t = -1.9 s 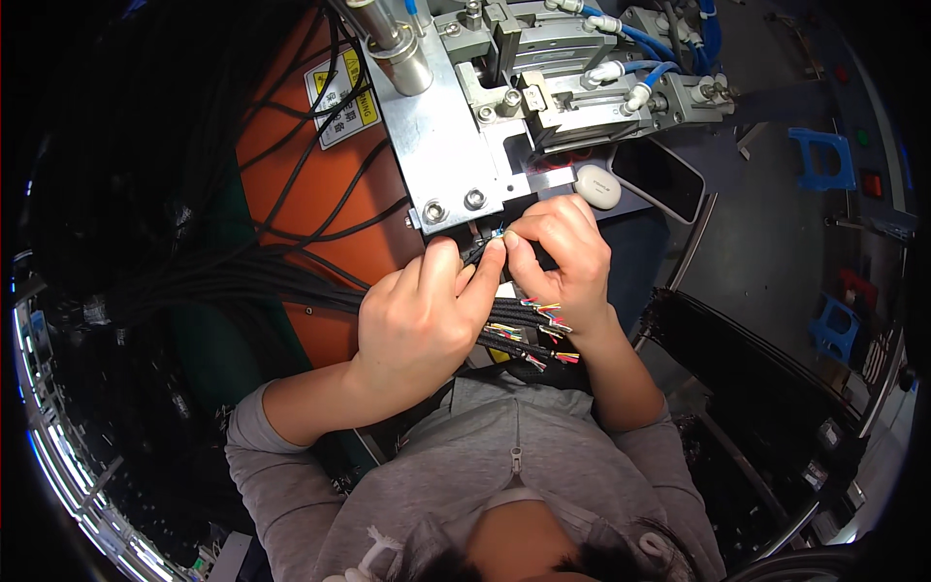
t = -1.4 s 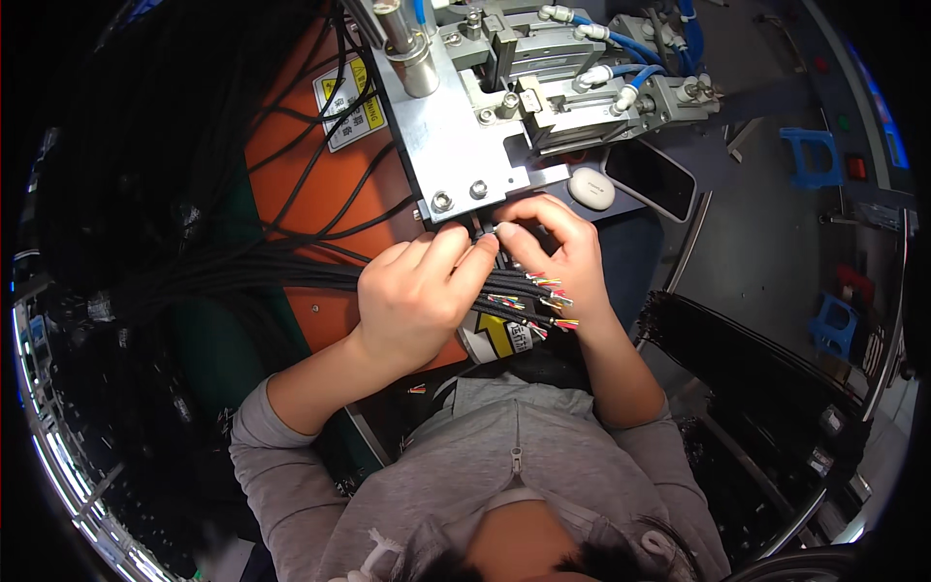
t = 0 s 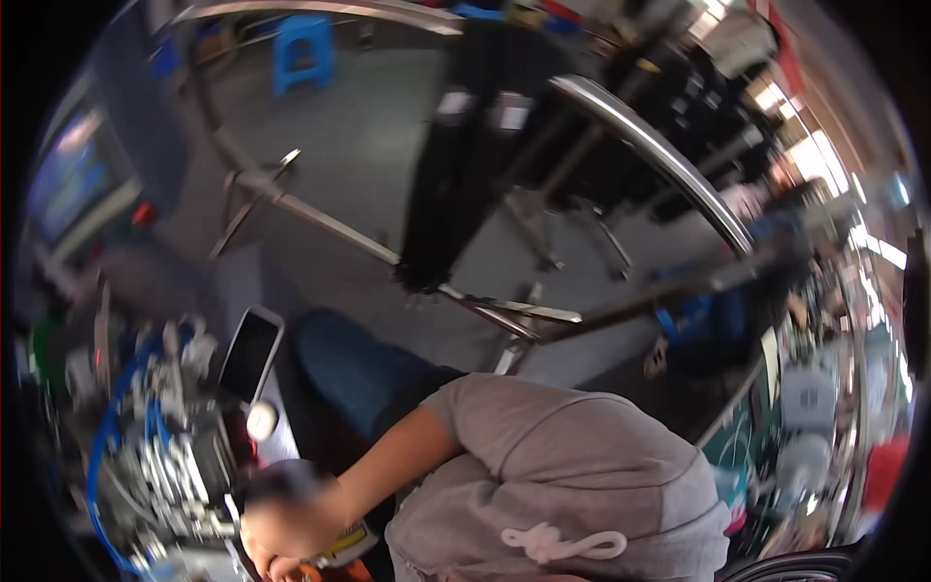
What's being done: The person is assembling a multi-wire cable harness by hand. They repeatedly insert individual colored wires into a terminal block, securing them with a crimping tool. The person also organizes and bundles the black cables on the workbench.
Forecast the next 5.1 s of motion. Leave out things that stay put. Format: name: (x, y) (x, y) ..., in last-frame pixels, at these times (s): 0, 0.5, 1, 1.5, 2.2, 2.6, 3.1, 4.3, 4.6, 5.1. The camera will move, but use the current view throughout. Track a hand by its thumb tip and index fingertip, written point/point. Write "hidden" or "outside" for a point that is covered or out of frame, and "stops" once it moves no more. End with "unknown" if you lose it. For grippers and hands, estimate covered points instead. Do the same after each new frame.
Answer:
left hand: (309, 550)/(276, 555) (302, 523)/(266, 522) (300, 558)/(271, 560) (319, 564)/(306, 568) (311, 554)/(288, 550) (307, 556)/(282, 550) (306, 551)/(280, 535) (303, 558)/(288, 555) outside (297, 568)/(280, 574)
right hand: outside/(274, 573) (247, 570)/(239, 548) (274, 568)/(278, 556) (290, 552)/(278, 548) (282, 528)/(277, 519) (284, 525)/(288, 520) (280, 517)/(280, 516) (308, 545)/(289, 539) (284, 545)/(275, 541) (283, 569)/(270, 567)

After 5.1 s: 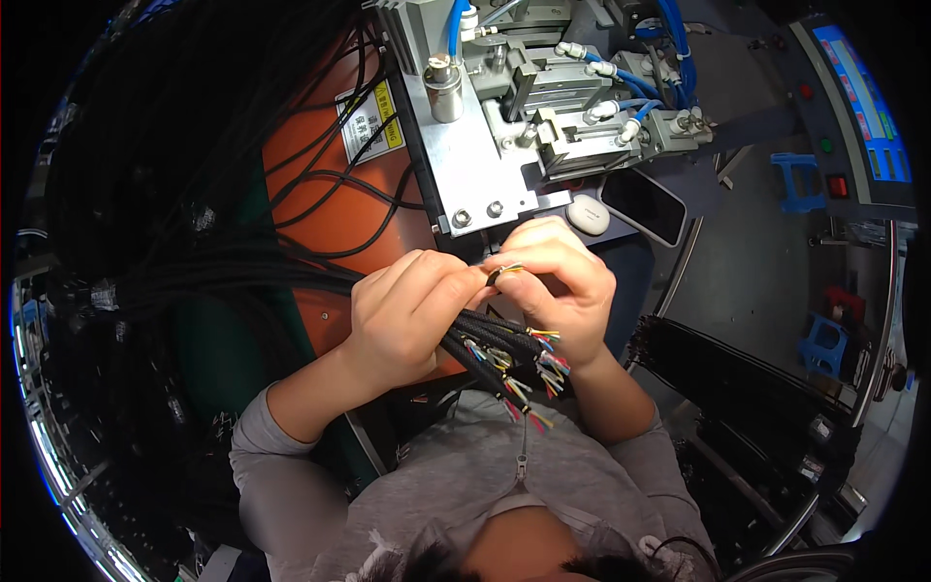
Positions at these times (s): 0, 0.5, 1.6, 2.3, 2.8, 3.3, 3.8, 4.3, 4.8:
bundle of black cables with colored wire ends: (305, 272) (310, 275) (321, 279) (326, 290) (326, 292) (322, 277) (312, 277) stops
left hand: (485, 294)/(480, 271) (477, 281)/(477, 273) (473, 295)/(491, 264) (475, 289)/(507, 256) (469, 288)/(503, 256) (476, 280)/(489, 255) (463, 287)/(475, 265) (471, 296)/(481, 263) (485, 299)/(487, 262)
right hand: (491, 278)/(495, 259) (509, 269)/(526, 261) (527, 264)/(530, 261) (524, 258)/(530, 258) (523, 256)/(529, 258) (521, 247)/(521, 256) (515, 240)/(526, 249) (521, 289)/(523, 273) (496, 280)/(535, 251)

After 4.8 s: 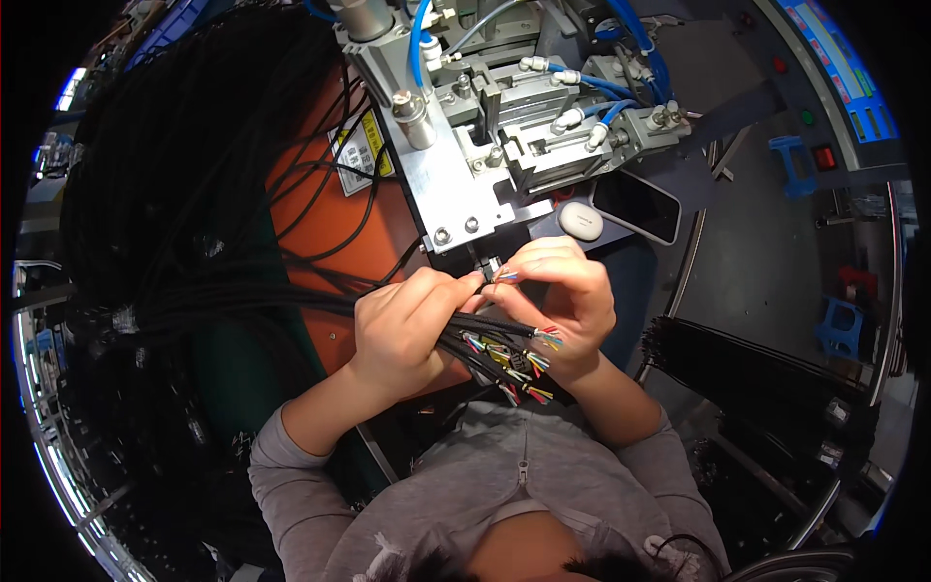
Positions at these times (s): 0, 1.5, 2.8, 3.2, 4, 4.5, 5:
bundle of black cables with colored wire ends: (308, 297) (309, 293) (329, 309) (326, 301) (309, 295) (318, 297) (320, 295)
left hand: (477, 311)/(474, 277) (476, 318)/(471, 300) (471, 303)/(493, 270) (469, 293)/(482, 268) (481, 312)/(494, 279) (490, 315)/(482, 288) (480, 315)/(471, 306)
right hand: (483, 292)/(514, 262) (482, 320)/(495, 288) (511, 262)/(518, 261) (510, 260)/(514, 262) (530, 306)/(536, 282) (501, 294)/(512, 260) (499, 285)/(513, 273)

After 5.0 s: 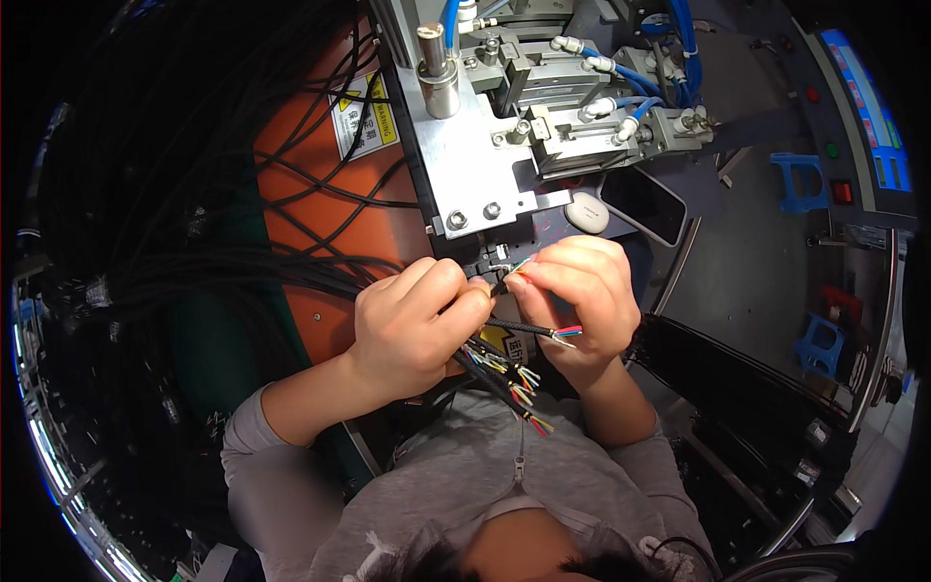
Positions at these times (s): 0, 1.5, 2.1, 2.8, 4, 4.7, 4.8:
left hand: (484, 304)/(475, 295) (472, 281)/(489, 255) (459, 286)/(464, 256) (488, 300)/(479, 281) (471, 305)/(500, 273) (467, 295)/(499, 257) (464, 295)/(499, 260)
right hand: (509, 275)/(528, 265) (517, 247)/(519, 252) (529, 314)/(532, 299) (493, 291)/(511, 259) (524, 265)/(528, 264) (522, 251)/(528, 249) (523, 256)/(532, 257)

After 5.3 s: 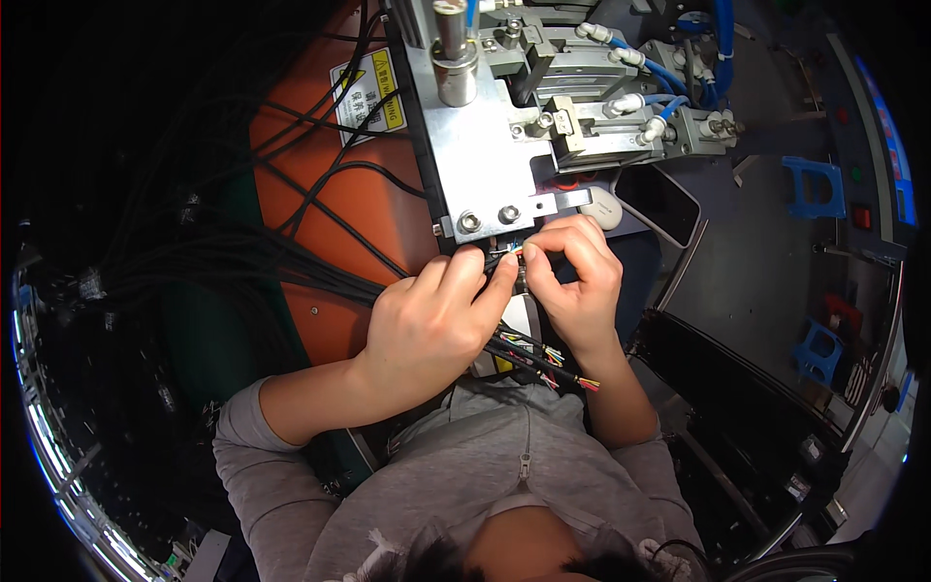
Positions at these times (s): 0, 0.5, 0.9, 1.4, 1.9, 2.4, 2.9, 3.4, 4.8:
bundle of black cables with colored wire ends: (314, 274) (312, 270) (310, 261) (310, 271) (308, 258) (291, 255) (219, 286) (260, 246) (313, 269)
left hand: (475, 283)/(514, 256) (470, 280)/(500, 257) (479, 275)/(503, 253) (467, 292)/(509, 253) (479, 276)/(497, 254) (448, 285)/(450, 260) (411, 340)/(412, 286) (501, 324)/(510, 286) (486, 300)/(513, 277)
right hand: (529, 249)/(536, 248) (522, 252)/(532, 251) (527, 244)/(535, 245) (523, 248)/(533, 247) (518, 242)/(523, 230) (563, 227)/(571, 222) (446, 277)/(446, 267) (532, 321)/(547, 309) (539, 266)/(538, 260)

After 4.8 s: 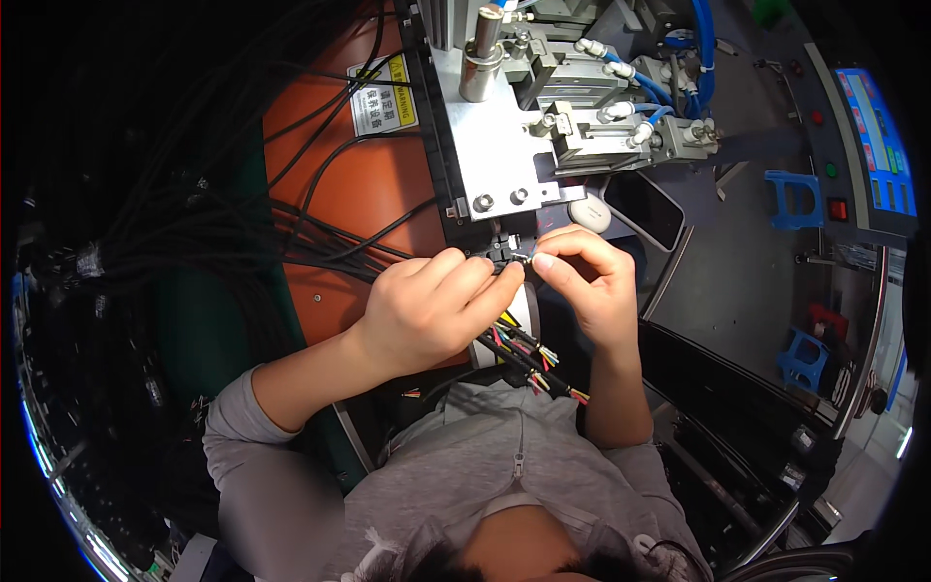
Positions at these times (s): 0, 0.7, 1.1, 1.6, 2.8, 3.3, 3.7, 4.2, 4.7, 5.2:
bundle of black cables with colored wire ends: (320, 255) (316, 253) (316, 243) (303, 238) (315, 245) (321, 259) (320, 249) (306, 244) (272, 241) (304, 241)
left hand: (485, 290)/(513, 267) (479, 276)/(504, 247) (479, 268)/(495, 243) (473, 284)/(485, 252) (477, 287)/(506, 261) (480, 273)/(513, 247) (479, 272)/(498, 247) (464, 279)/(473, 260) (503, 309)/(537, 266) (500, 291)/(496, 279)
right hand: (536, 259)/(535, 253) (525, 240)/(526, 247) (521, 231)/(527, 229) (537, 296)/(548, 285) (536, 270)/(544, 273) (526, 248)/(534, 251) (521, 239)/(520, 248) (527, 229)/(530, 234) (530, 288)/(538, 272) (544, 264)/(519, 268)

